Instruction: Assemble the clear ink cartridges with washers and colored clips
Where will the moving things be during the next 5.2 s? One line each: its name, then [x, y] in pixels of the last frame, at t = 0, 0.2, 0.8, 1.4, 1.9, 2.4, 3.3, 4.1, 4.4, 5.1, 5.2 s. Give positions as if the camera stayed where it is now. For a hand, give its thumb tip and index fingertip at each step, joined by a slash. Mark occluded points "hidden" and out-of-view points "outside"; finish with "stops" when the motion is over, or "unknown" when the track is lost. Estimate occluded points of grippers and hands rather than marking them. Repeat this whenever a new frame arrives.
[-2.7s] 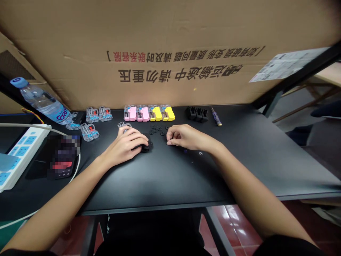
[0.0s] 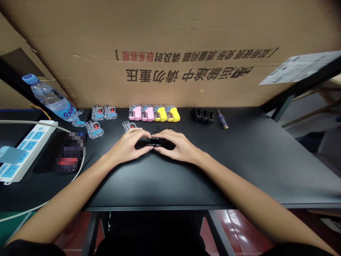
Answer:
clear plastic cartridge with red and blue parts: [128, 126] [134, 134] [141, 140] [143, 144] [141, 145] [143, 146] [143, 147] [143, 147] [144, 140] [149, 136] [149, 136]
black plastic clip: [155, 142] [158, 141] [158, 146] [157, 149] [154, 150] [155, 149] [154, 152] [154, 151] [155, 141] [158, 136] [158, 136]
small black washer: hidden hidden [154, 142] [153, 145] [150, 146] [151, 146] [149, 148] [150, 147] hidden hidden hidden
left hand: [151, 146]/[150, 139] [142, 134]/[143, 131] [142, 148]/[147, 136] [147, 160]/[150, 134] [145, 158]/[150, 133] [147, 161]/[150, 134] [148, 161]/[151, 134] [147, 161]/[151, 136] [151, 145]/[151, 134] [155, 138]/[146, 138] [155, 140]/[145, 139]
right hand: [156, 148]/[149, 137] [158, 143]/[151, 132] [157, 150]/[151, 141] [157, 155]/[150, 144] [153, 155]/[150, 146] [154, 155]/[152, 146] [154, 157]/[150, 148] [154, 155]/[151, 147] [156, 144]/[152, 137] [156, 135]/[156, 141] [156, 136]/[156, 141]

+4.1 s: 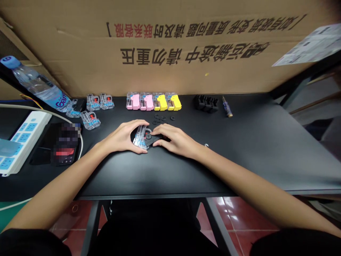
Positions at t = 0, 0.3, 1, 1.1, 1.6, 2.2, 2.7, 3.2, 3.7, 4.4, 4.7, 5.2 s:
clear plastic cartridge with red and blue parts: [141, 137] [142, 130] [148, 126] [147, 126] [147, 125] [148, 125] [149, 126] [146, 113] [147, 110] [151, 122] [148, 115] [161, 100]
black plastic clip: [152, 141] [154, 130] [157, 124] [157, 124] [158, 125] [157, 126] [157, 125] [155, 117] [157, 116] [149, 134] [147, 124] [168, 102]
small black washer: [148, 137] hidden hidden hidden hidden hidden hidden hidden hidden [152, 128] [148, 119] [164, 101]
left hand: [146, 151]/[149, 125] [149, 135]/[149, 123] [153, 128]/[144, 128] [153, 129]/[143, 129] [151, 125]/[145, 128] [152, 129]/[143, 129] [152, 128]/[146, 129] [146, 125]/[143, 123] [145, 121]/[143, 125] [145, 126]/[137, 136] [140, 115]/[137, 129] [135, 117]/[132, 121]
right hand: [153, 145]/[149, 137] [154, 134]/[151, 127] [155, 124]/[155, 131] [154, 125]/[155, 131] [157, 126]/[153, 128] [154, 127]/[152, 130] [154, 127]/[154, 133] [158, 121]/[158, 122] [158, 120]/[160, 127] [157, 122]/[154, 122] [153, 128]/[151, 119] [166, 108]/[168, 115]

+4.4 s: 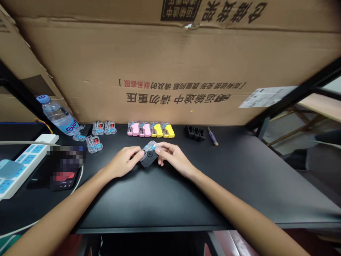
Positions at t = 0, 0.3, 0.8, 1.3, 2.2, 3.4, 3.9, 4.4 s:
clear plastic cartridge with red and blue parts: [149, 149] [147, 143] [157, 130] [161, 126] stops
black plastic clip: [148, 160] [146, 150] [163, 133] [166, 127] stops
clear plastic cartridge with red and blue parts: [94, 144] [94, 144] [94, 144] [90, 141] [123, 138] [123, 143] stops
small black washer: [150, 154] [146, 145] [160, 131] hidden hidden hidden hidden hidden
left hand: [144, 152]/[136, 161] [140, 142]/[137, 155] [135, 144]/[132, 147] [116, 142]/[109, 148] [140, 151]/[137, 153] [152, 171]/[154, 152] [149, 165]/[150, 161] [149, 167]/[149, 162]
right hand: [154, 149]/[152, 148] [150, 154]/[149, 145] [162, 137]/[164, 143] [165, 126]/[166, 138] [168, 139]/[171, 141] [155, 152]/[150, 151] [155, 156]/[149, 155] [153, 156]/[151, 157]

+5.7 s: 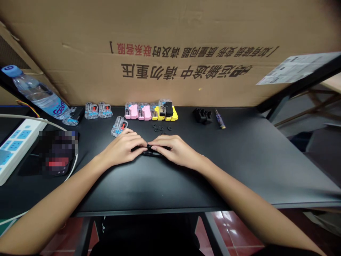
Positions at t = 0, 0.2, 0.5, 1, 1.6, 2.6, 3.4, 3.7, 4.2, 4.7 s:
black plastic clip: [152, 152] [152, 152] [152, 153] [151, 151] [153, 152] [156, 154] [154, 154] [153, 152] [154, 147] [154, 142]
bunch of black plastic clips: [202, 115] [202, 115] [202, 115] [202, 115] [202, 115] [202, 115] [202, 115] [202, 115] [196, 115] [183, 115]
small black washer: hidden hidden hidden hidden hidden [152, 146] [150, 145] [149, 145] [150, 142] [149, 139]
right hand: [152, 147]/[144, 149] [151, 150]/[144, 148] [152, 152]/[145, 150] [151, 149]/[146, 148] [161, 134]/[159, 138] [152, 147]/[152, 145] [149, 146]/[150, 142] [147, 144]/[150, 141] [186, 117]/[192, 109] [176, 121]/[175, 111]

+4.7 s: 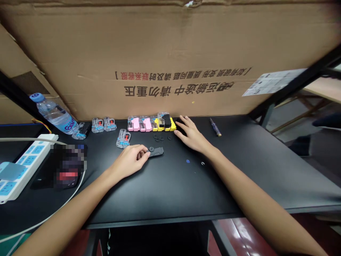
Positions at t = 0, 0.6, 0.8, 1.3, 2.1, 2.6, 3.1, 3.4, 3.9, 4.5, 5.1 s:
clear plastic cartridge with red and blue parts: [124, 139] [124, 139] [126, 142] [139, 154] [142, 159] [143, 161] [143, 162] [144, 161] [143, 162] [142, 163] [143, 166]
black plastic clip: [156, 152] [158, 154] [159, 153] [161, 152] [156, 162] [154, 162] [154, 163] [156, 160] [155, 162] [154, 164] [154, 165]
small black washer: [151, 149] [153, 153] [154, 151] [156, 149] hidden hidden hidden [154, 155] [150, 159] [149, 164] [150, 164]
left hand: [148, 153]/[148, 156] [151, 155]/[152, 156] [132, 138]/[135, 137] [139, 147]/[140, 145] [145, 175]/[151, 147] [148, 180]/[154, 147] [149, 181]/[155, 149] [149, 180]/[154, 147] [146, 180]/[154, 148] [145, 182]/[154, 150] [146, 185]/[156, 154]
right hand: [175, 131]/[174, 123] [156, 158]/[148, 152] [156, 156]/[149, 148] [160, 154]/[153, 145] [159, 164]/[148, 158] [156, 167]/[146, 159] [156, 169]/[147, 162] [156, 165]/[149, 153] [158, 164]/[151, 158] [156, 169]/[151, 158] [157, 167]/[152, 159]

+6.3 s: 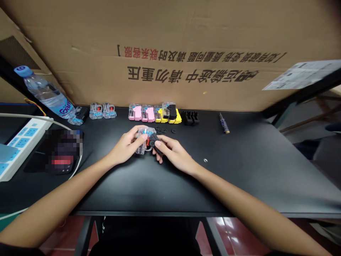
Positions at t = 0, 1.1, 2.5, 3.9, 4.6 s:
clear plastic cartridge with red and blue parts: [145, 139] [143, 137] [146, 141] [148, 128] [154, 127]
black plastic clip: [156, 143] [157, 140] [157, 141] [159, 135] [161, 135]
left hand: [149, 135]/[149, 130] [144, 130]/[143, 128] [147, 136]/[147, 134] [147, 135]/[146, 134] [148, 134]/[146, 140]
right hand: [154, 141]/[150, 143] [156, 139]/[152, 138] [158, 139]/[151, 133] [158, 135]/[156, 135] [160, 135]/[161, 142]

